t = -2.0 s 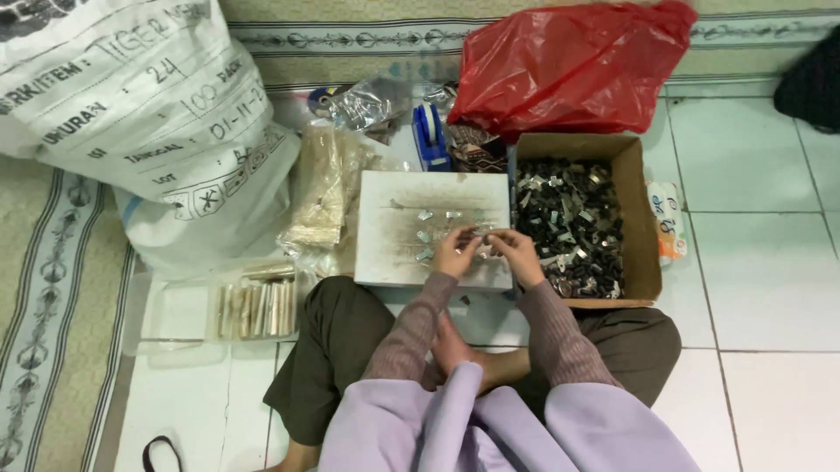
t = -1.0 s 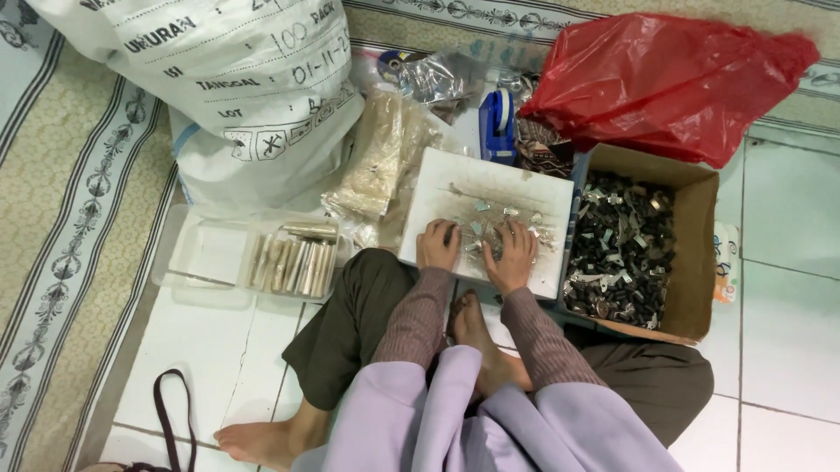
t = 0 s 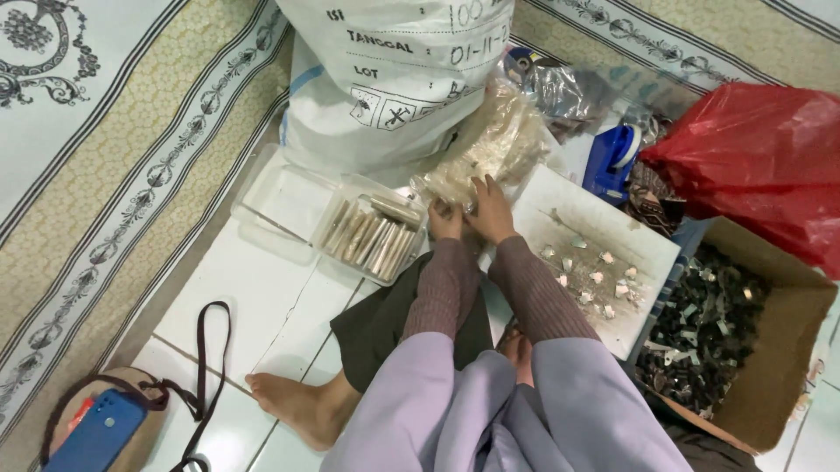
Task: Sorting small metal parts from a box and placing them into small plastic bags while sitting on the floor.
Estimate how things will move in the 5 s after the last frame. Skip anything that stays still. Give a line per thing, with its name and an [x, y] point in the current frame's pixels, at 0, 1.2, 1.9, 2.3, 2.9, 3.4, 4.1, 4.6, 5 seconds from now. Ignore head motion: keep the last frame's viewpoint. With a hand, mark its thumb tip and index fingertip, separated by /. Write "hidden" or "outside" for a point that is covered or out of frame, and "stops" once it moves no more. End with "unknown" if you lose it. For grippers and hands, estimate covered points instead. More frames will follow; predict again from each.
small clear plastic bag: hidden hidden [476, 177] [487, 185] [501, 166] [607, 222] [563, 275] [522, 299] [511, 271]
left hand: [458, 200]/[436, 195] [477, 196]/[464, 191] [468, 194]/[444, 187] [470, 202]/[450, 181] [488, 170]/[472, 138] [549, 273]/[554, 260] [518, 239]/[510, 215] [526, 292]/[517, 285] [489, 254]/[481, 253]
right hand: [466, 214]/[474, 176] [514, 186]/[510, 184] [475, 201]/[479, 200] [506, 183]/[508, 183] [537, 162]/[536, 155] [689, 204]/[688, 200] [612, 299]/[616, 283] [528, 315]/[534, 310] [562, 293]/[567, 280]

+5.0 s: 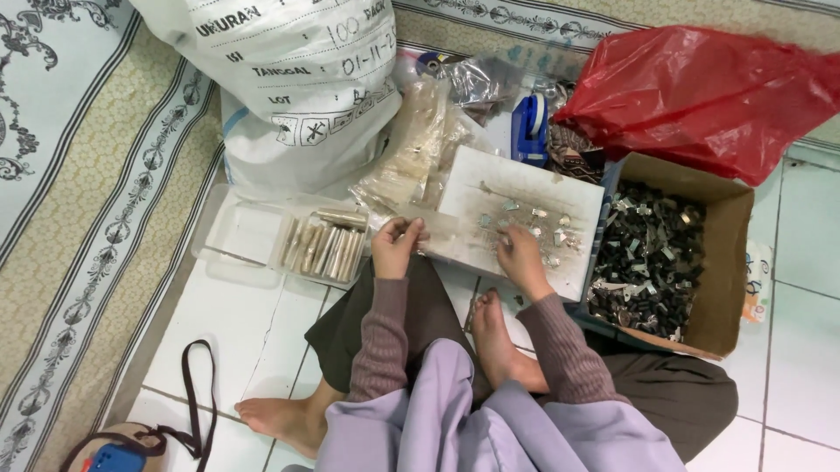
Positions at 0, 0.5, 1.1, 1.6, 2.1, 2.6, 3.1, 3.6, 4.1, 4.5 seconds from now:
small clear plastic bag: [444, 233] [443, 222] [454, 220] [468, 240] [474, 244] [473, 242] [433, 205] [476, 218] [488, 228] [501, 249]
small silver metal clip: [484, 220] [485, 223] [486, 227] [474, 231] [479, 229] [477, 242] hidden hidden hidden hidden
small silver metal clip: hidden hidden hidden hidden hidden hidden hidden [498, 240] [506, 223] [515, 230]
left hand: [420, 223]/[414, 225] [434, 210]/[433, 208] [460, 225]/[456, 223] [471, 223]/[469, 220] [477, 224]/[475, 220] [473, 221]/[474, 216] [410, 195]/[412, 188] [468, 203]/[468, 198] [480, 214]/[478, 208] [509, 226]/[508, 221]
right hand: [497, 242]/[499, 230] [486, 223]/[479, 216] [487, 232]/[489, 226] [479, 239]/[476, 225] [486, 233]/[490, 224] [492, 225]/[485, 214] [510, 218]/[506, 205] [497, 247]/[499, 241] [509, 237]/[510, 228] [521, 236]/[521, 225]

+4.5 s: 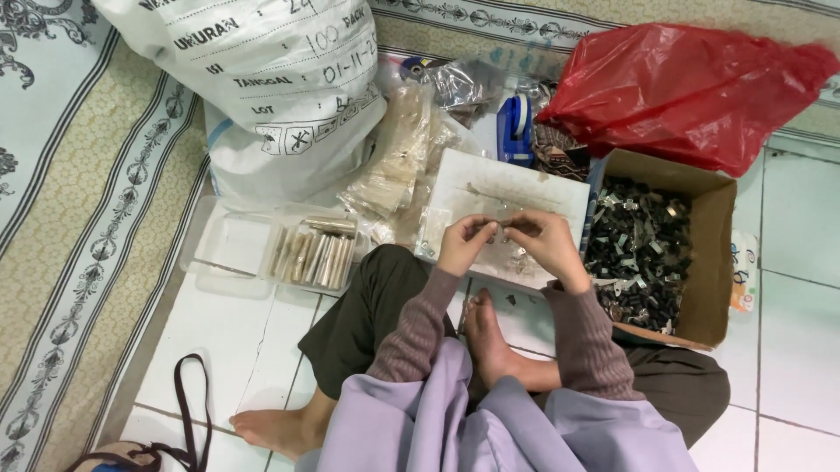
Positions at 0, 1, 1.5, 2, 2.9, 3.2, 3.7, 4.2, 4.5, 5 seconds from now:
small clear plastic bag: [488, 249] [486, 219] [460, 211] [474, 212] [489, 223] [445, 205] [475, 221] [497, 232] [497, 234] [496, 214]
left hand: [496, 225]/[495, 220] [435, 193]/[435, 189] [441, 191]/[441, 185] [464, 201]/[463, 197] [470, 207]/[468, 202] [426, 183]/[426, 177] [473, 200]/[472, 196] [487, 208]/[486, 202] [486, 210]/[487, 204] [472, 200]/[472, 195]
right hand: [507, 235]/[507, 224] [538, 193]/[529, 181] [493, 231]/[499, 224] [496, 235]/[497, 230] [512, 194]/[508, 188] [503, 202]/[492, 190] [499, 213]/[503, 208] [496, 213]/[500, 203] [500, 219]/[504, 212] [521, 193]/[512, 183]

